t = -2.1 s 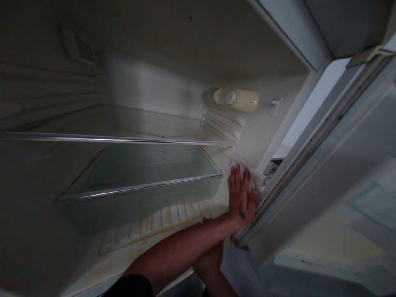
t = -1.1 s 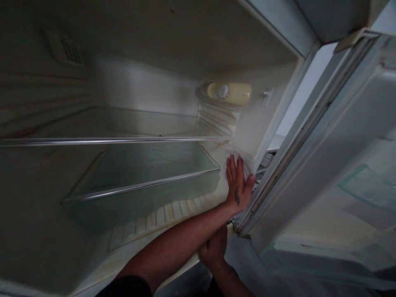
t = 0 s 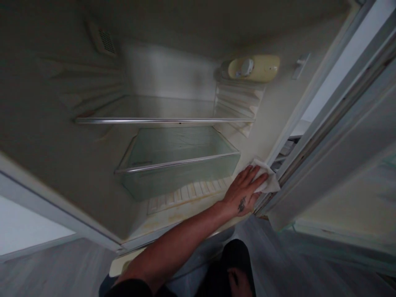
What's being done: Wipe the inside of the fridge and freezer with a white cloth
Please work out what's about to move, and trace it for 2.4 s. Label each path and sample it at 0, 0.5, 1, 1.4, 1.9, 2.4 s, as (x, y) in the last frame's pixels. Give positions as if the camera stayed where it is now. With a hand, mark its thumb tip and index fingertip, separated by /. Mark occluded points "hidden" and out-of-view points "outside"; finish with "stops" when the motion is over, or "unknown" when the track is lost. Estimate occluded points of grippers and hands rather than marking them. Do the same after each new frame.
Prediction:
white cloth: (263, 177) (226, 188) (203, 193) (152, 215) (192, 203) (228, 191)
left hand: (258, 193)/(265, 174) (245, 203)/(240, 188) (220, 204)/(217, 189) (169, 227)/(165, 205) (209, 216)/(208, 197) (243, 203)/(240, 187)

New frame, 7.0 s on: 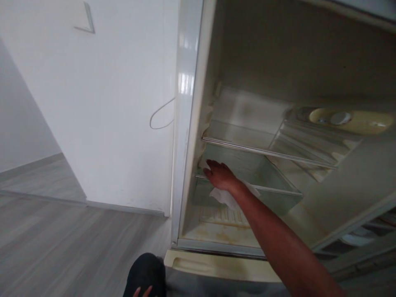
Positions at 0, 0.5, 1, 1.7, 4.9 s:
white cloth: (222, 190) (286, 203) (267, 201) (211, 214) (210, 218)
right hand: (206, 169)/(207, 162) (283, 198)/(297, 187) (265, 194)/(280, 202) (190, 216)/(192, 204) (192, 229)/(193, 219)

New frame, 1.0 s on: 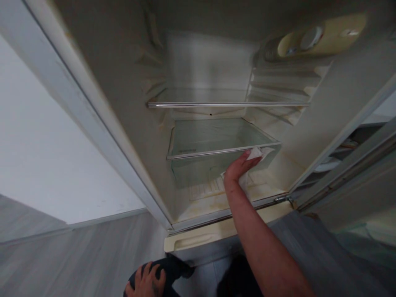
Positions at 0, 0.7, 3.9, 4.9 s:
white cloth: (251, 160) (198, 192) (199, 195) (177, 180)
left hand: (159, 277)/(161, 267) (160, 269)/(159, 265) (162, 271)/(162, 265) (164, 266)/(162, 265)
right hand: (247, 154)/(262, 157) (174, 201)/(174, 189) (181, 213)/(181, 203) (179, 181)/(173, 180)

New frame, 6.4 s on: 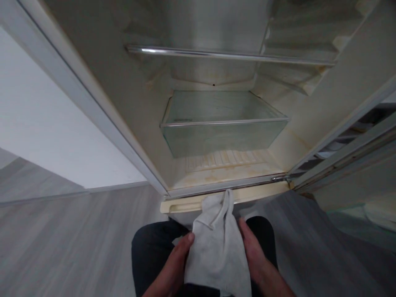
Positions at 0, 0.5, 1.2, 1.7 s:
white cloth: (217, 246) (209, 260) (209, 248) (208, 241)
left hand: (193, 235)/(206, 230) (192, 237)/(200, 226) (176, 252)/(166, 236) (179, 244)/(178, 245)

